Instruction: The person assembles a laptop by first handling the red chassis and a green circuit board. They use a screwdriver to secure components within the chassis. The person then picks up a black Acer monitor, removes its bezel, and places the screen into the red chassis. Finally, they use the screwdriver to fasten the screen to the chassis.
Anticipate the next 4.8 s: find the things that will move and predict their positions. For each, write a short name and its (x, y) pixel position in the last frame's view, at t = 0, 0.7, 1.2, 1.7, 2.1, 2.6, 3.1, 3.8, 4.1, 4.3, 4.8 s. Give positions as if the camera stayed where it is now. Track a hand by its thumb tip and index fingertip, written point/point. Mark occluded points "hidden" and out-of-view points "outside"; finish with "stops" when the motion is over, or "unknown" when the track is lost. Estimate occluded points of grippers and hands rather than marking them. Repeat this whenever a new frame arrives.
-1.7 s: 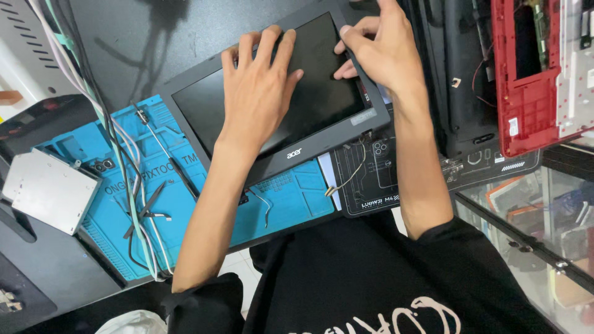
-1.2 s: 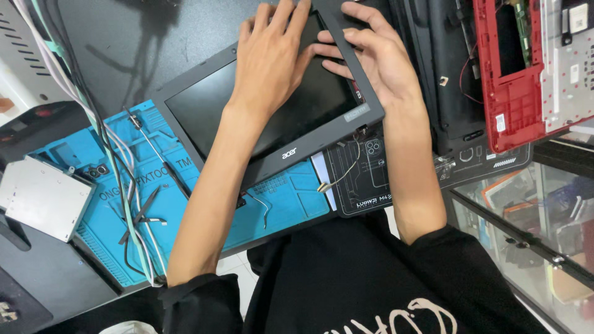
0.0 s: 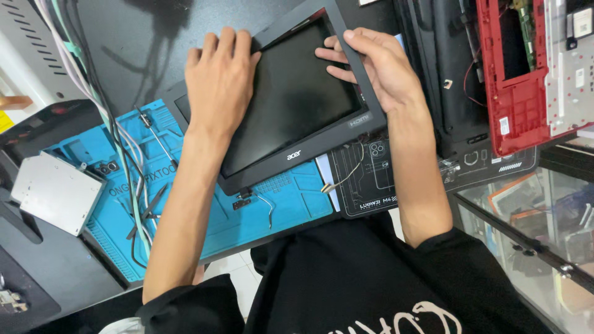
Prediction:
black Acer screen bezel: (294, 154) (290, 156) (294, 155) (286, 158) (248, 175) (232, 189) (299, 117) (525, 22) (525, 8) (501, 26) (501, 26)
laptop screen in red lid: (283, 96) (283, 96) (283, 96) (283, 96) (283, 96) (283, 96) (283, 96) (283, 96) (283, 96) (283, 96) (269, 97)
left hand: (259, 56)/(243, 44) (235, 68)/(226, 56) (230, 64)/(223, 46) (181, 88)/(174, 65) (140, 114)/(108, 86) (57, 190)/(38, 173) (169, 109)/(177, 97) outside outside outside (185, 158)/(171, 143)
right hand: (351, 33)/(337, 44) (364, 32)/(337, 45) (362, 33)/(334, 42) (360, 37)/(338, 54) (346, 66)/(330, 65) (350, 98)/(344, 89) (429, 121)/(427, 110) (566, 138)/(557, 142) (564, 131)/(542, 149) (593, 146)/(554, 175) (350, 82)/(368, 40)

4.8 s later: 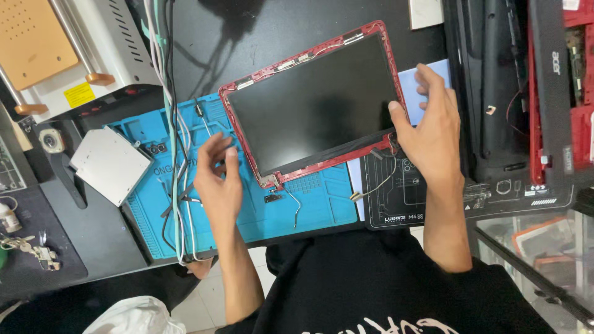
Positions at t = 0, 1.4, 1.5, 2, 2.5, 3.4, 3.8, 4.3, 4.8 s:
laptop screen in red lid: (314, 105) (301, 85) stops
black-handled screwdriver: (208, 131) (208, 131) (208, 131) (208, 131) (210, 152) (246, 144) (200, 160) (196, 185) (206, 183)
left hand: (232, 148)/(220, 133) (240, 165)/(235, 158) (248, 171)/(242, 163) (228, 177)/(219, 172) (218, 179)/(207, 168) (230, 160)/(224, 155) (182, 177)/(175, 170) (188, 200)/(180, 189) (199, 199)/(192, 188)
right hand: (397, 101)/(421, 65) (374, 122)/(381, 97) (358, 137)/(361, 115) (280, 185)/(267, 165) (282, 177)/(271, 167) (296, 116)/(288, 97) (271, 154)/(257, 129) (260, 167)/(251, 156) (262, 169)/(252, 154)

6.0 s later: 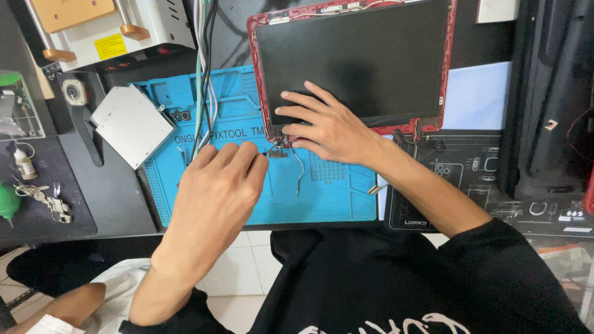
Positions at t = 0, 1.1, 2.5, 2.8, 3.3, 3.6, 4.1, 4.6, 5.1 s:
black-handled screwdriver: (269, 150) (266, 154) (263, 151) (244, 154) (238, 153) (246, 152) (234, 158) (234, 158) (250, 153)
left hand: (246, 182)/(247, 178) (260, 170)/(245, 173) (251, 171)/(240, 166) (236, 167)/(219, 176) (226, 164)/(213, 169) (239, 164)/(223, 165) (226, 171)/(212, 174) (226, 170)/(212, 173) (230, 180)/(232, 171)
right hand: (295, 149)/(288, 135) (296, 146)/(289, 136) (295, 146)/(288, 136) (294, 145)/(290, 133) (295, 134)/(291, 127) (292, 147)/(278, 124) (292, 162)/(283, 137) stops

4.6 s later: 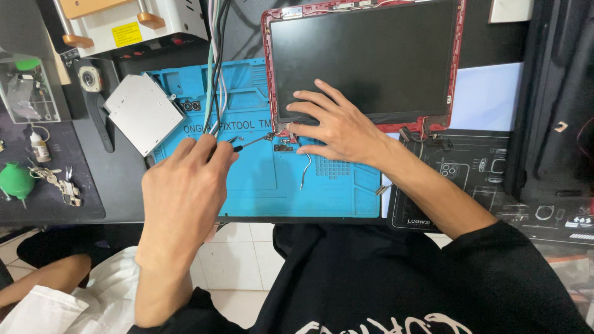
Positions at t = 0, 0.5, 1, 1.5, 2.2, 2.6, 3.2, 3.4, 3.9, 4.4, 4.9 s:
black-handled screwdriver: (242, 147) (258, 142) (268, 137) (268, 138) (260, 143) (256, 145) (254, 146) (248, 148) (249, 148) (251, 146) (236, 138)
left hand: (234, 158)/(220, 161) (237, 169)/(240, 159) (240, 167)/(243, 162) (245, 160)/(247, 151) (256, 157)/(234, 158) (252, 157)/(231, 159) (251, 161)/(230, 161) (245, 161)/(226, 165) (237, 162)/(228, 153) (240, 159)/(229, 158) (225, 149)/(212, 155)
right hand: (299, 155)/(292, 132) (299, 152)/(291, 129) (301, 153)/(292, 130) (299, 152)/(294, 131) (301, 153)/(294, 132) (298, 152)/(292, 132) (298, 153)/(292, 133) (298, 154)/(292, 132) (303, 138)/(302, 131) (299, 143)/(285, 119) (299, 152)/(291, 133)

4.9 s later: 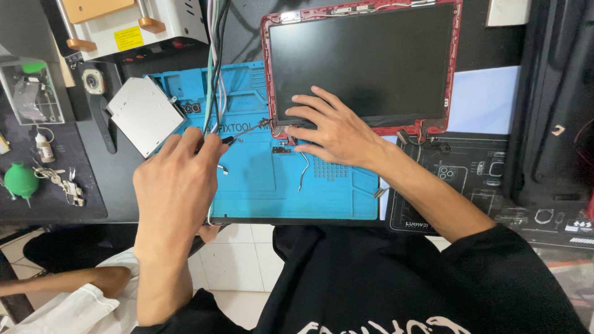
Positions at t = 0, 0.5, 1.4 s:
black-handled screwdriver: (233, 138) (245, 134) (259, 125)
left hand: (222, 149)/(209, 155) (223, 161)/(231, 140) (237, 142)/(235, 134)

